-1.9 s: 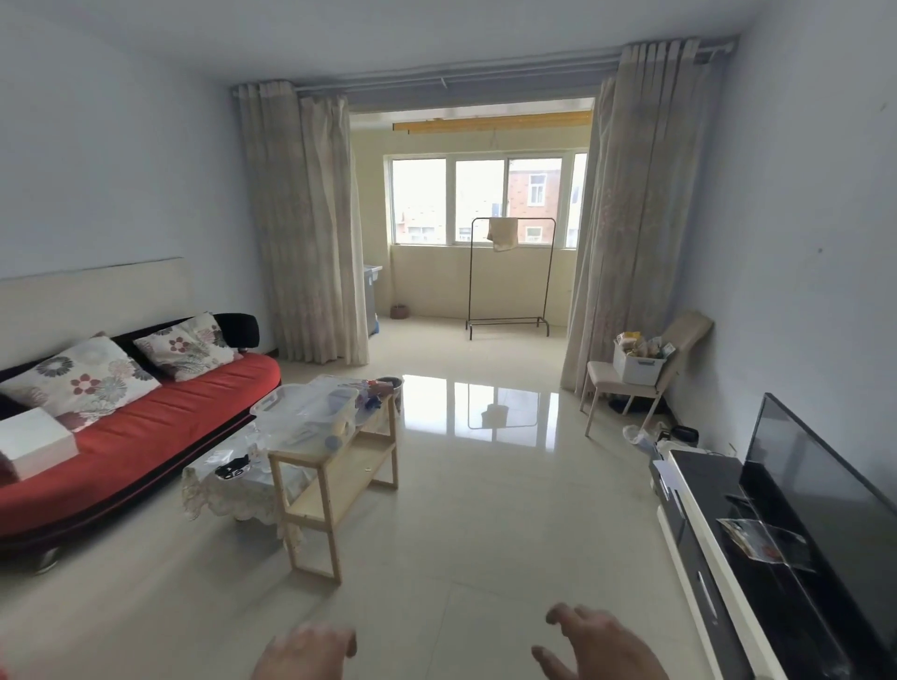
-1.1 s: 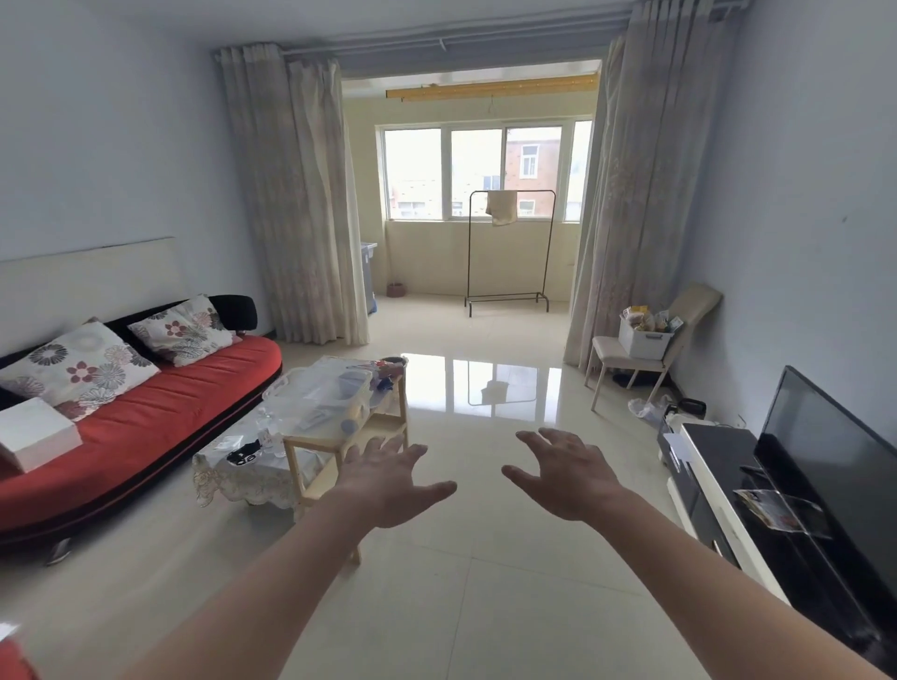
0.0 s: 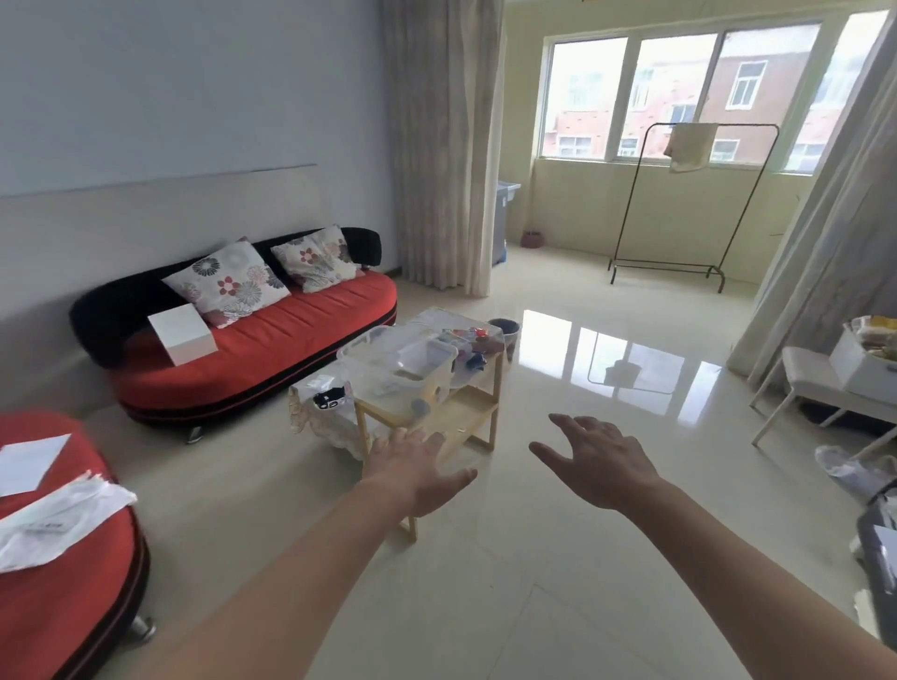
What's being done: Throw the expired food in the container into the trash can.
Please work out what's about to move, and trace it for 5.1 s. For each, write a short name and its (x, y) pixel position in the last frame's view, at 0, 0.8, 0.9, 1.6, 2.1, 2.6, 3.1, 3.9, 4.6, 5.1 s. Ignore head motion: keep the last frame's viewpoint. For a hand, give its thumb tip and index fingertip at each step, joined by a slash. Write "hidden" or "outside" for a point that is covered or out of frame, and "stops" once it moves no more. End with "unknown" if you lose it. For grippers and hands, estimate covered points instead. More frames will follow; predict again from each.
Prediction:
white snack packet: hidden (396, 383) (396, 383) (396, 383) (396, 383) (396, 383) (396, 383) (398, 384) (393, 354) (427, 304)
yellow chip can: hidden hidden hidden (426, 387) (426, 387) (426, 387) (426, 387) (424, 397) (413, 345) (462, 292)
left hand: (473, 467)/(441, 433) (456, 358)/(435, 352) (451, 349)/(429, 340) (430, 317)/(406, 314) (411, 318)/(391, 313) (398, 347)/(381, 342) (400, 386)/(395, 375) (393, 386)/(393, 381) (393, 356)/(387, 351) (430, 307)/(423, 298)
right hand: (534, 440)/(552, 411) (488, 349)/(494, 333) (483, 337)/(489, 323) (444, 310)/(440, 301) (433, 325)/(423, 316) (426, 361)/(413, 356) (433, 385)/(414, 387) (431, 393)/(416, 396) (419, 351)/(405, 344) (467, 306)/(458, 292)

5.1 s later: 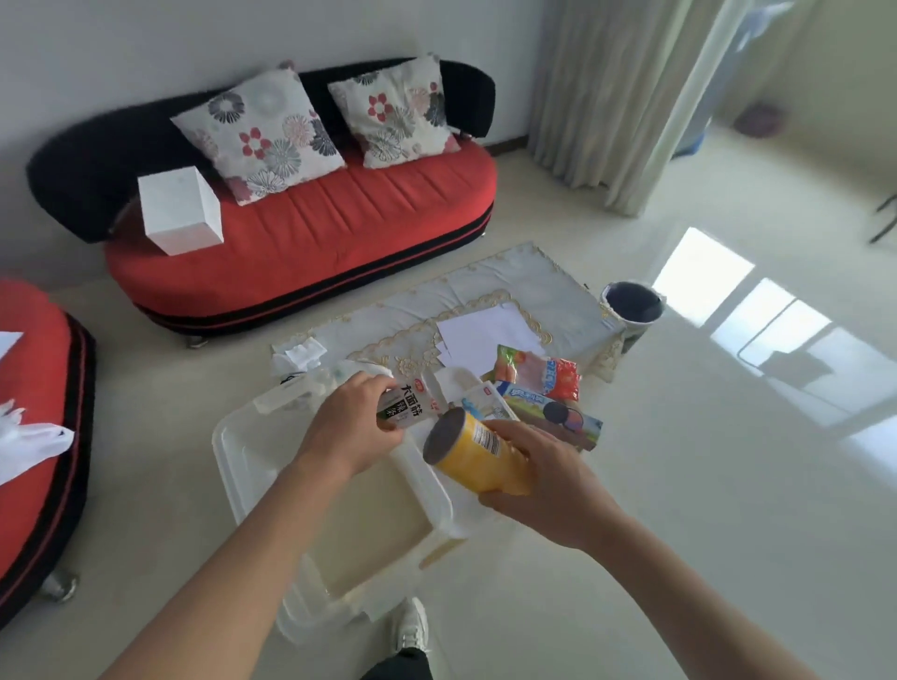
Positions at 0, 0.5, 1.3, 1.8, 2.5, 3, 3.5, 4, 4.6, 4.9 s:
white snack packet: (401, 407) (686, 434) (882, 317) (859, 273) (799, 217) (739, 177) (714, 179) (681, 211) (642, 271) (633, 280)
yellow chip can: (479, 454) (815, 470) outside outside (832, 252) (760, 215) (703, 221) (674, 248) (646, 309) (630, 314)
left hand: (402, 425)/(400, 383) (690, 470)/(682, 414) (866, 332)/(873, 308) (860, 284)/(854, 263) (806, 231)/(791, 218) (750, 185)/(732, 178) (726, 183)/(707, 183) (692, 214)/(680, 215) (652, 272)/(641, 274) (644, 281)/(631, 283)
right hand: (480, 502)/(481, 424) (833, 530)/(874, 467) outside outside (886, 232)/(890, 212) (806, 180)/(808, 170) (753, 180)/(748, 175) (713, 206)/(709, 204) (670, 268)/(667, 264) (658, 275)/(654, 270)

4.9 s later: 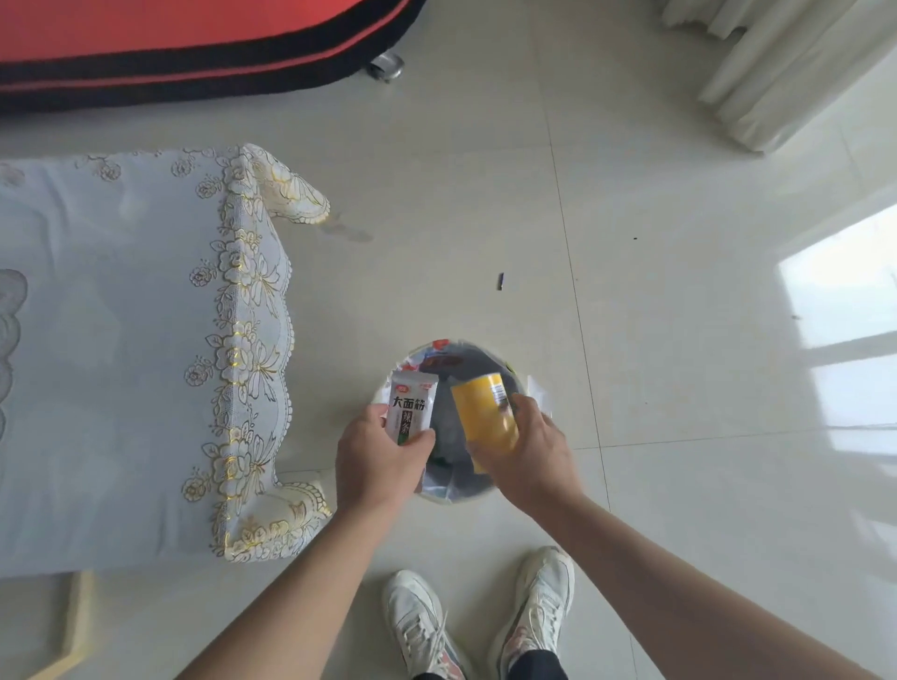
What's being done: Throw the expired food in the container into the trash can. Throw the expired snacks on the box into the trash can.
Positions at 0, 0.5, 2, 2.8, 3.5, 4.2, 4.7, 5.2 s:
white snack packet: (409, 409) (441, 408) hidden hidden hidden hidden hidden hidden
yellow chip can: (485, 418) (458, 410) stops
left hand: (430, 433)/(398, 414) (447, 434)/(401, 364) unknown
right hand: (477, 440)/(508, 403) (495, 440)/(525, 364) unknown

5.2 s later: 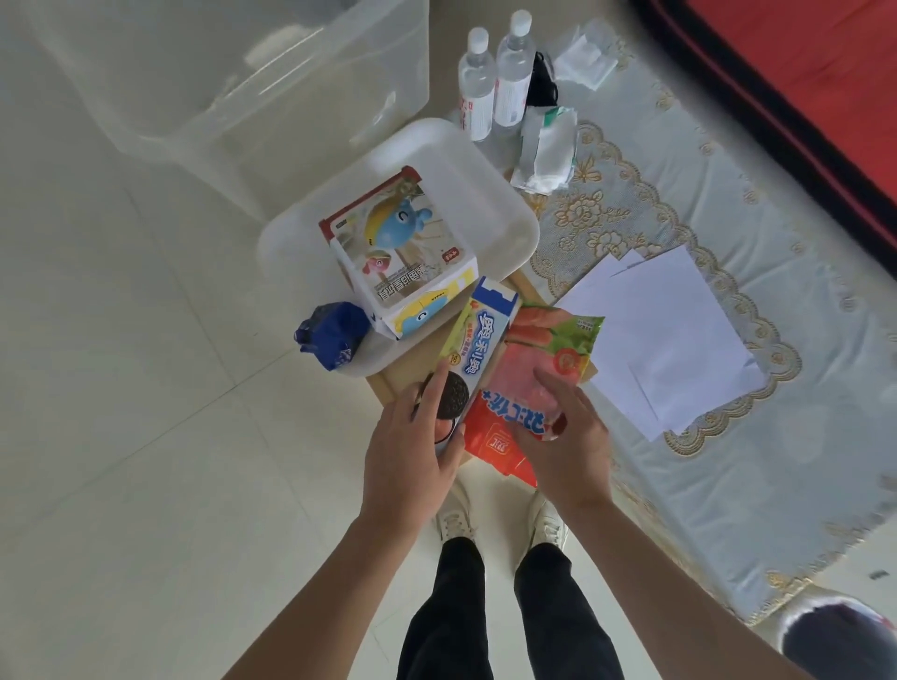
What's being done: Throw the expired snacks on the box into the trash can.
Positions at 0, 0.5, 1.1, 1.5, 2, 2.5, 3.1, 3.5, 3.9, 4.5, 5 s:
blue Oreo cookie box: (469, 358) (495, 354) (739, 304) outside outside hidden outside outside outside (869, 670) (853, 677)
red sausage packet: (530, 394) (585, 369) outside outside outside outside outside outside outside outside outside
left hand: (471, 426)/(438, 362) (501, 444)/(455, 356) (770, 527)/(790, 337) outside unknown
right hand: (511, 425)/(536, 371) (569, 423)/(604, 353) outside outside unknown

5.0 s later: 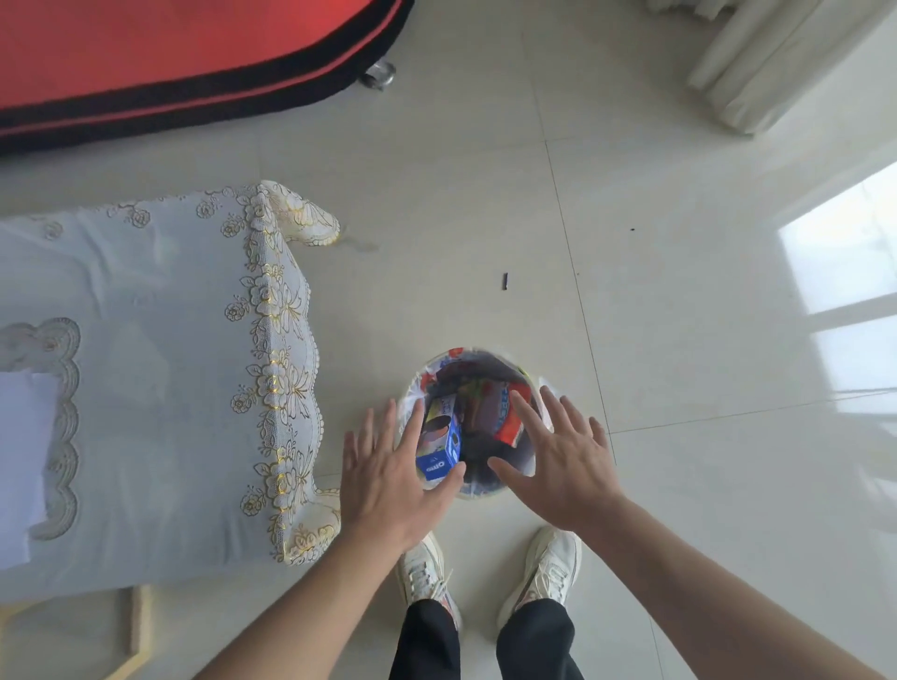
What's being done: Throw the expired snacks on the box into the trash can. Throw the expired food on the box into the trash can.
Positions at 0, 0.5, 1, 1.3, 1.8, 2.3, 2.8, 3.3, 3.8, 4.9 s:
left hand: (459, 462)/(416, 391) (487, 421)/(435, 282) unknown
right hand: (492, 455)/(517, 385) (543, 378)/(597, 261) unknown

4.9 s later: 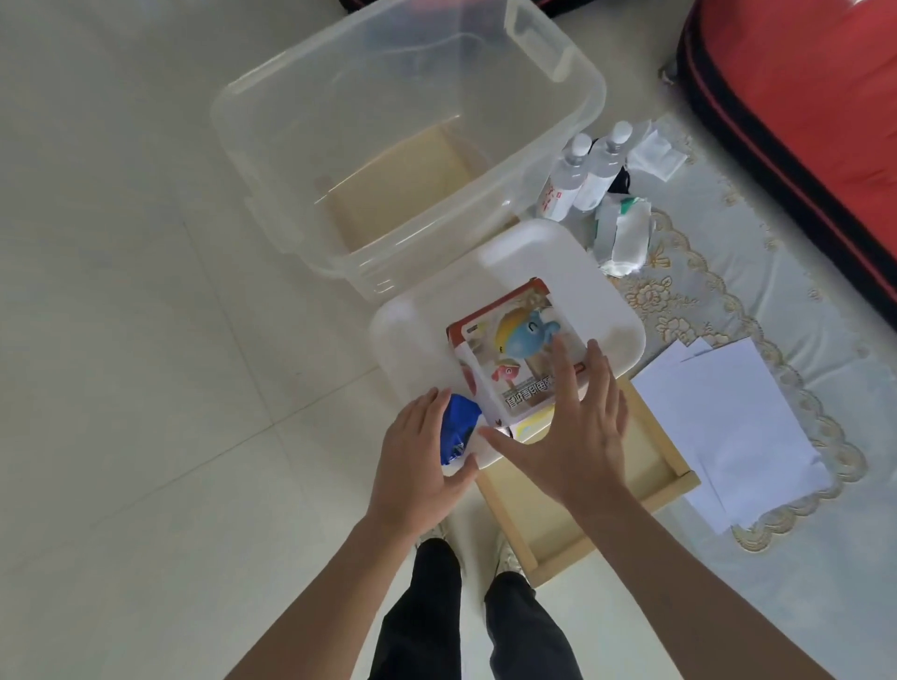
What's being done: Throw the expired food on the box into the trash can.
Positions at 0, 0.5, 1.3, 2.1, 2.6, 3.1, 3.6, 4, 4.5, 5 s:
small blue snack bag: (457, 426) (459, 420) (462, 420) (682, 672) outside hidden hidden hidden outside outside
cartoon printed carton: (519, 355) (519, 348) (661, 347) outside hidden hidden hidden hidden hidden outside
left hand: (476, 457)/(445, 396) (462, 436)/(452, 393) (469, 442)/(464, 367) outside/(758, 585) outside unknown
right hand: (482, 429)/(562, 340) (484, 416)/(553, 338) (608, 466)/(727, 317) unknown

